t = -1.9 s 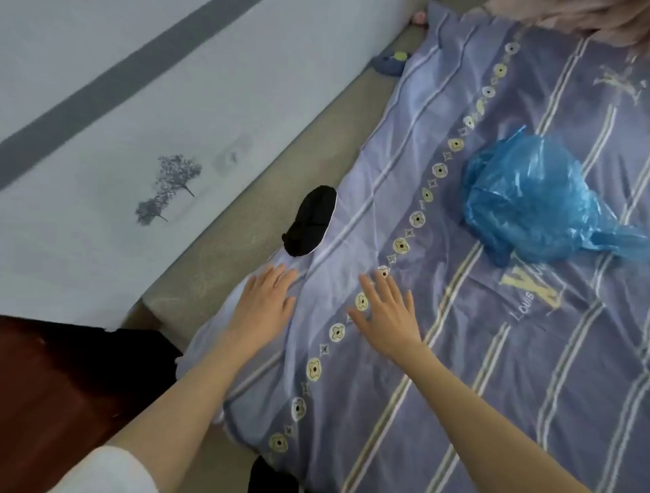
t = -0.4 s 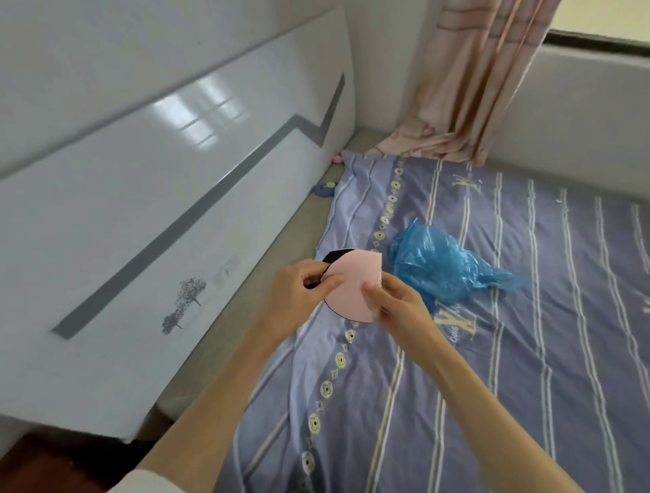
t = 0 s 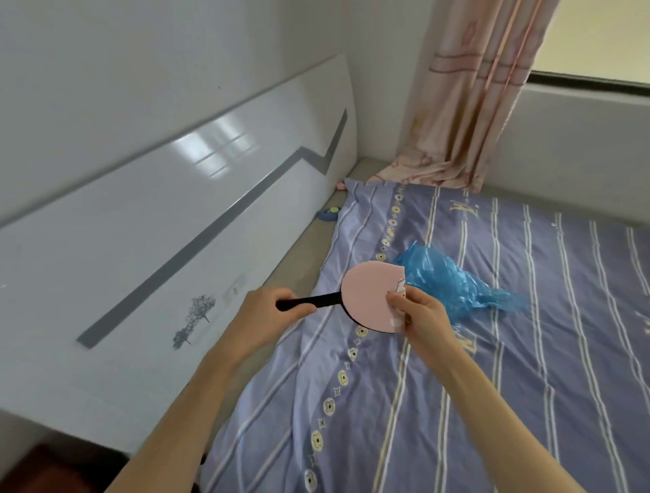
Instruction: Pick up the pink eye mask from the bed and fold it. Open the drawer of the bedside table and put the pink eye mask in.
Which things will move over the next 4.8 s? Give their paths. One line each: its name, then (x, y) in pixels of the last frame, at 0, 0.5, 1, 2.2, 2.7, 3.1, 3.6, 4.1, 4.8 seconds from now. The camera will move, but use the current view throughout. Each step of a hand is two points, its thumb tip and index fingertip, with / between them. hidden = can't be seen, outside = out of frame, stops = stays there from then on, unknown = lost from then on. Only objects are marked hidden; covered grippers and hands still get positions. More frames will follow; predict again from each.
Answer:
pink eye mask: (372, 296) (353, 302) (326, 318) outside outside outside outside outside outside
left hand: (314, 303)/(294, 320) (285, 281)/(295, 258) (323, 292)/(330, 285) outside outside outside outside outside outside
right hand: (387, 297)/(380, 294) (371, 299)/(364, 296) (334, 304)/(324, 304) outside outside outside outside outside outside

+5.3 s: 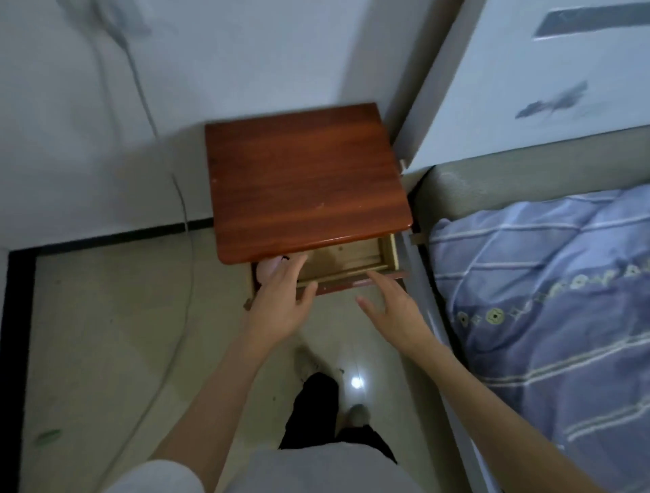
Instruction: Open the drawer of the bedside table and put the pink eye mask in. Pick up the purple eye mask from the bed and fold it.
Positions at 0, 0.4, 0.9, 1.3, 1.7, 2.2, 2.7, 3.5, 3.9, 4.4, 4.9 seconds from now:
left hand: (315, 282)/(307, 251) (558, 477)/(570, 413) outside outside outside outside outside unknown
right hand: (357, 296)/(366, 268) outside unknown

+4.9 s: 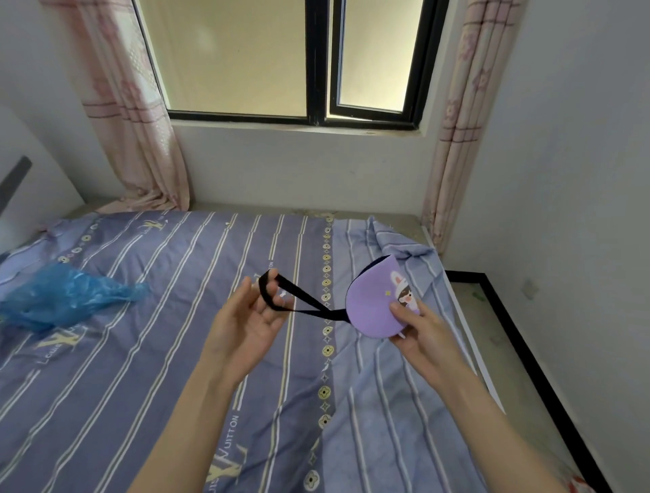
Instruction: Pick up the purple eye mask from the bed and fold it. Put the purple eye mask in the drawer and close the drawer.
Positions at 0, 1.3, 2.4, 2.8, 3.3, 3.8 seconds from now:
purple eye mask: (380, 299) (231, 434) hidden hidden outside outside
left hand: (257, 277)/(278, 275) (194, 460)/(209, 449) unknown
right hand: (389, 304)/(386, 292) (263, 433)/(255, 440) unknown

